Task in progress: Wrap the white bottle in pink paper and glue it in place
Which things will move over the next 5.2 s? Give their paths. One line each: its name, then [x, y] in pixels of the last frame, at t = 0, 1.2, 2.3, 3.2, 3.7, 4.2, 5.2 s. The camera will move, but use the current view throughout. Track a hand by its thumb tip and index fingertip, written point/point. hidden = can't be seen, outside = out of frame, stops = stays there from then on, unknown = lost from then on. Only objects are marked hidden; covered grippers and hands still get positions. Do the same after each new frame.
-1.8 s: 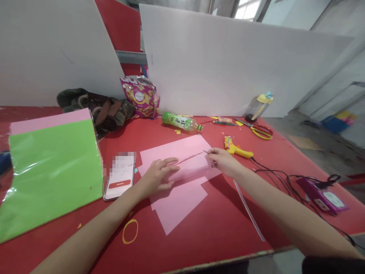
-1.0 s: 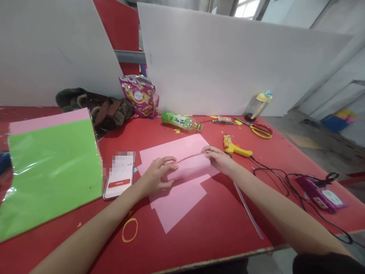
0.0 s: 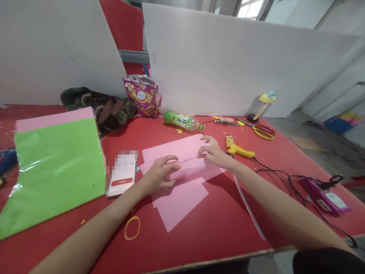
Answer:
green-capped bottle wrapped in pink paper: [189, 169] [188, 170] [187, 169] [183, 170] [183, 170] [188, 169] [179, 160]
left hand: [174, 178]/[179, 169] [172, 177]/[179, 169] [173, 177]/[180, 169] [173, 176]/[180, 166] [174, 179]/[173, 168] [171, 178]/[169, 168] [182, 163]/[173, 136]
right hand: [207, 156]/[198, 158] [198, 156]/[192, 161] [199, 158]/[189, 163] [191, 166]/[184, 165] [186, 164]/[180, 166] [213, 156]/[205, 160] [195, 169]/[191, 151]

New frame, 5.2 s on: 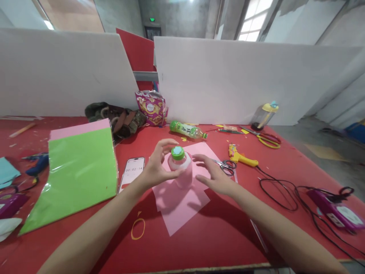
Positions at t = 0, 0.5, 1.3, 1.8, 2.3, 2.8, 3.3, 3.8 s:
green-capped bottle wrapped in pink paper: [181, 167] [180, 163] [175, 163] [182, 177] [184, 179] [168, 158] [182, 163] [180, 155]
left hand: [183, 170]/[176, 145] [188, 165]/[179, 145] [175, 151]/[175, 152] [181, 152]/[190, 162] [188, 158]/[192, 156] [161, 139]/[172, 145] [190, 174]/[183, 155] [179, 156]/[178, 149]
right hand: [195, 176]/[192, 158] [187, 178]/[186, 162] [199, 181]/[193, 177] [189, 168]/[188, 168] [190, 161]/[199, 150] [189, 200]/[181, 159] [184, 178]/[185, 147] [190, 172]/[192, 152]

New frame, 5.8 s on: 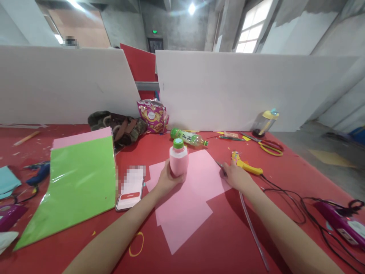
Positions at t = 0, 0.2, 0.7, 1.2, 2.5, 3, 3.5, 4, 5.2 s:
green-capped bottle wrapped in pink paper: hidden [179, 162] [178, 162] [176, 161] [165, 154] [170, 154] [182, 166] [174, 160] [181, 151]
smaller pink paper sheet: [182, 211] [182, 211] [182, 211] [180, 212] [224, 141] [207, 157] [223, 144] [219, 148] [193, 168]
small black scissors: [221, 167] [228, 160] [234, 166] stops
long translucent glue stick: [252, 227] [250, 219] [237, 188] stops
right hand: [223, 171]/[224, 168] [226, 167]/[227, 166] [212, 179]/[219, 170] [198, 223]/[185, 193] [223, 165]/[223, 161] [218, 166]/[223, 164] [230, 157]/[233, 162] [229, 157]/[233, 162] [213, 171]/[213, 176]

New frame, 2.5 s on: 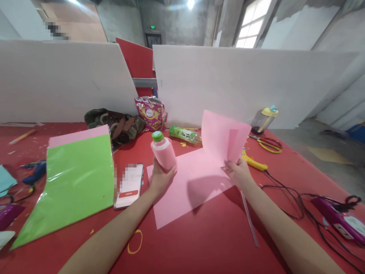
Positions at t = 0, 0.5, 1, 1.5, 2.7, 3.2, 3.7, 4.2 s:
green-capped bottle wrapped in pink paper: [164, 152] [169, 151] [181, 164] [173, 158] [179, 149] stops
smaller pink paper sheet: [224, 139] [206, 154] [221, 141] [216, 145] [192, 165] [186, 178] [188, 184] [192, 192]
left hand: [176, 166]/[163, 155] [175, 167]/[165, 156] [164, 155]/[172, 151] [174, 171]/[179, 153] unknown
right hand: [222, 162]/[222, 159] [217, 164]/[223, 161] [230, 154]/[233, 159] [228, 155]/[232, 160] [212, 169]/[212, 174] [204, 192]/[190, 188] [199, 194]/[195, 173] [195, 194]/[194, 175]

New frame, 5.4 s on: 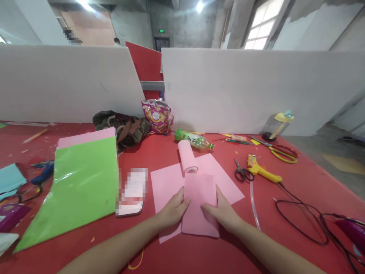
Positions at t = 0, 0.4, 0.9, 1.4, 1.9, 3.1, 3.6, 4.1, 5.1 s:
smaller pink paper sheet: [200, 203] [200, 204] [200, 204] [201, 205] [200, 205] [199, 206] [199, 209] [192, 213] [197, 207]
left hand: [193, 195]/[197, 187] [193, 195]/[196, 192] [193, 196]/[197, 191] [193, 197]/[197, 191] [192, 196]/[197, 191] [190, 193]/[192, 195] [192, 197]/[192, 201] [185, 186]/[189, 194] [188, 192]/[190, 188]
right hand: [203, 203]/[204, 182] [203, 204]/[204, 183] [203, 204]/[204, 183] [203, 204]/[204, 184] [203, 204]/[203, 184] [210, 189]/[216, 199] [215, 184]/[218, 194] [218, 194]/[208, 193] [209, 192]/[217, 203]

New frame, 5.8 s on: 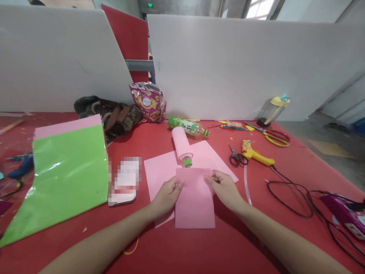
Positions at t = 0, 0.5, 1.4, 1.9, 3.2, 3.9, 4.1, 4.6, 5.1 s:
smaller pink paper sheet: [194, 198] [195, 201] [199, 215] [188, 197] [185, 193] [193, 200] [195, 195] [199, 197] [198, 198]
left hand: [185, 180]/[189, 184] [182, 179]/[184, 189] [186, 183]/[183, 195] [171, 165]/[166, 178] [166, 181]/[173, 187] [185, 190]/[181, 202] [182, 187]/[177, 198] [176, 180]/[171, 192] [183, 187]/[186, 187]
right hand: [206, 176]/[211, 183] [212, 171]/[216, 184] [193, 187]/[196, 195] [206, 182]/[207, 190] [220, 175]/[219, 182] [205, 196]/[205, 202] [211, 189]/[214, 197] [221, 184]/[227, 194] [215, 192]/[219, 202]

